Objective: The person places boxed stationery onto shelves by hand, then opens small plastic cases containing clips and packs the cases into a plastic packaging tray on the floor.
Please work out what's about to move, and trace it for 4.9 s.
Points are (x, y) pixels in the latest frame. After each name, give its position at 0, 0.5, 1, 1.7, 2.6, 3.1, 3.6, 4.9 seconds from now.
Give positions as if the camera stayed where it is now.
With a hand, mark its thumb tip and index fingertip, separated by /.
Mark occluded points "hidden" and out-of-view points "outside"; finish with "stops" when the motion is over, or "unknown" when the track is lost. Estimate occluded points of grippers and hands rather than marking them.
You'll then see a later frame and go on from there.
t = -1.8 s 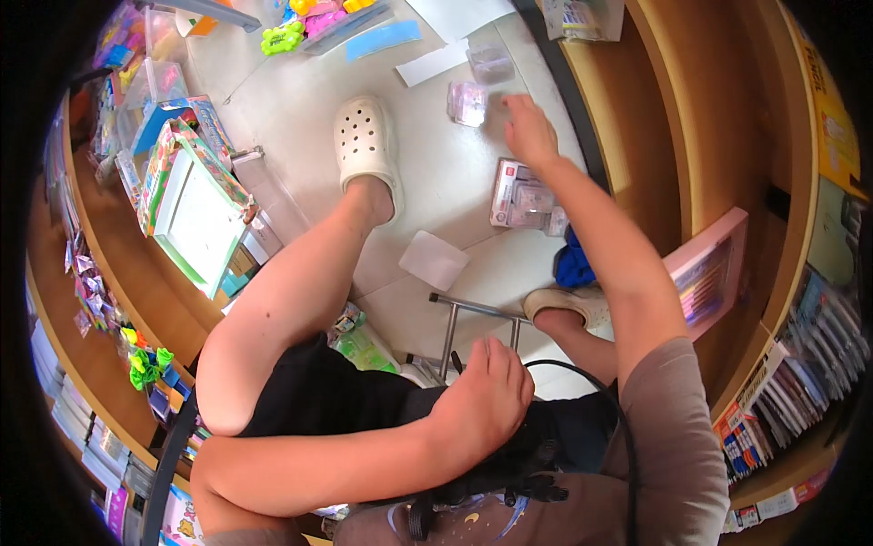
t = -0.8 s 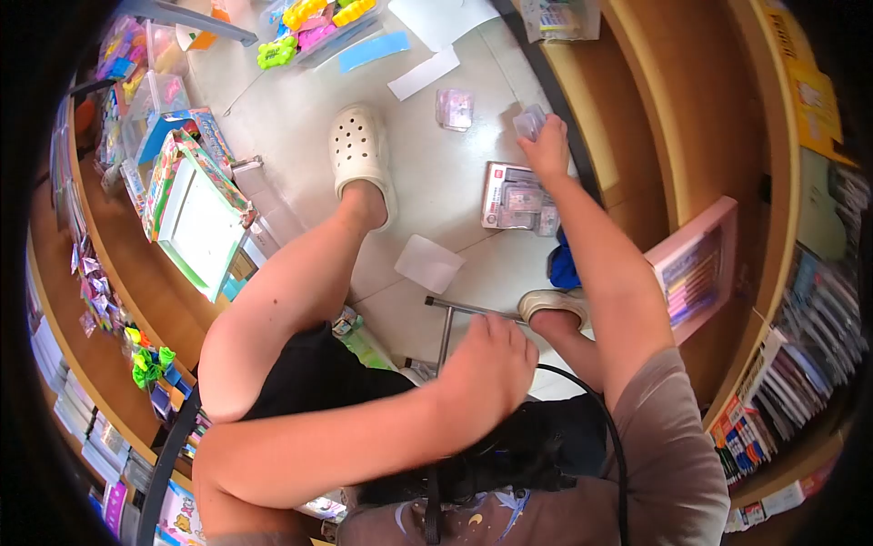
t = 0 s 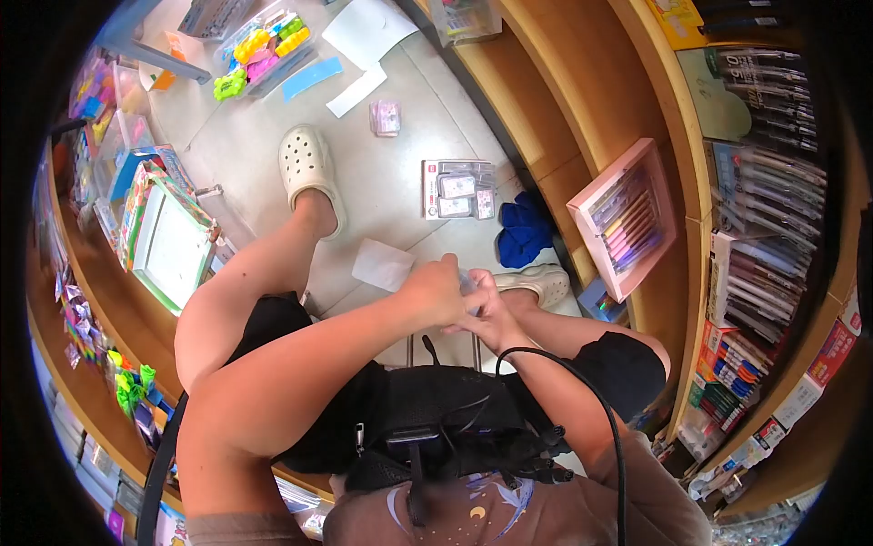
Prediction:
small clear plastic clip case: (468, 285) (477, 291) (462, 224) (470, 215) (455, 208) stops
left hand: (477, 294)/(448, 278) (467, 311)/(463, 275) (457, 332)/(458, 297) (458, 337)/(460, 305) stops
right hand: (445, 317)/(457, 277) (490, 283)/(473, 270) (468, 228)/(473, 218) (482, 216)/(482, 211) (480, 211)/(486, 197) (451, 222)/(441, 207) (441, 222)/(435, 212) (488, 208)/(497, 193)

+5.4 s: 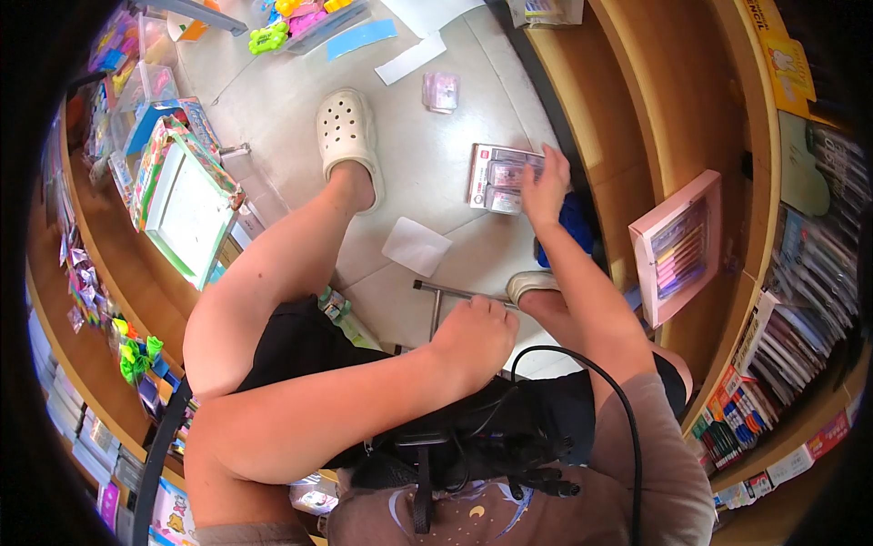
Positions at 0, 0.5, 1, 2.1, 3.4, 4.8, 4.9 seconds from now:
small clear case of pink clips: (443, 91) (444, 84) (519, 139) (514, 176) stops
small clear case of pink clips: hidden hidden (432, 89) (432, 89) (496, 189) hidden hidden
left hand: (490, 348)/(496, 324) (470, 326)/(469, 288) (484, 338)/(491, 301) (486, 345)/(491, 311) (491, 348)/(501, 314) (506, 341)/(514, 312) (506, 341)/(512, 313)
right hand: (528, 165)/(546, 146) (425, 99)/(464, 88) (512, 155)/(527, 127) (508, 224)/(516, 190) (483, 229)/(481, 203) (504, 219)/(500, 167) (505, 219)/(499, 166)

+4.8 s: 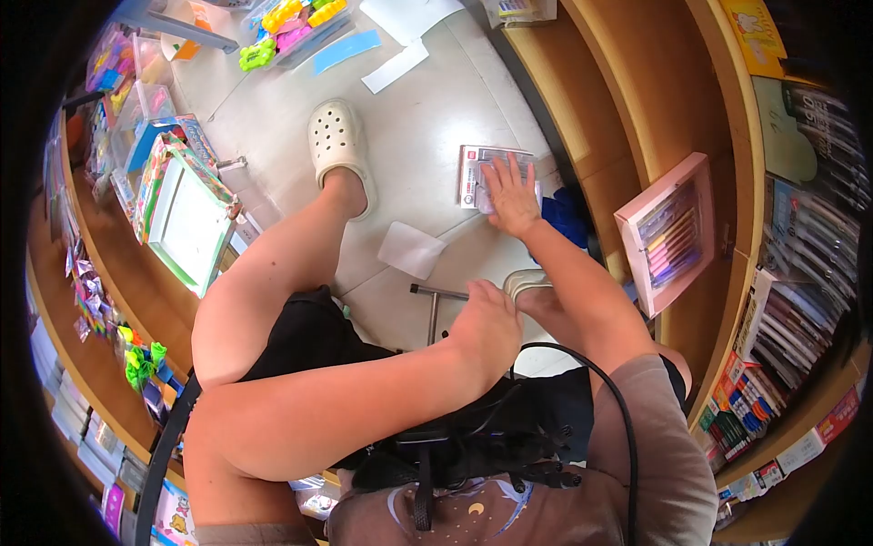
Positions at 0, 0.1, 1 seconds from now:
right hand: (493, 217)/(486, 166) (494, 217)/(484, 165) (530, 204)/(531, 202)

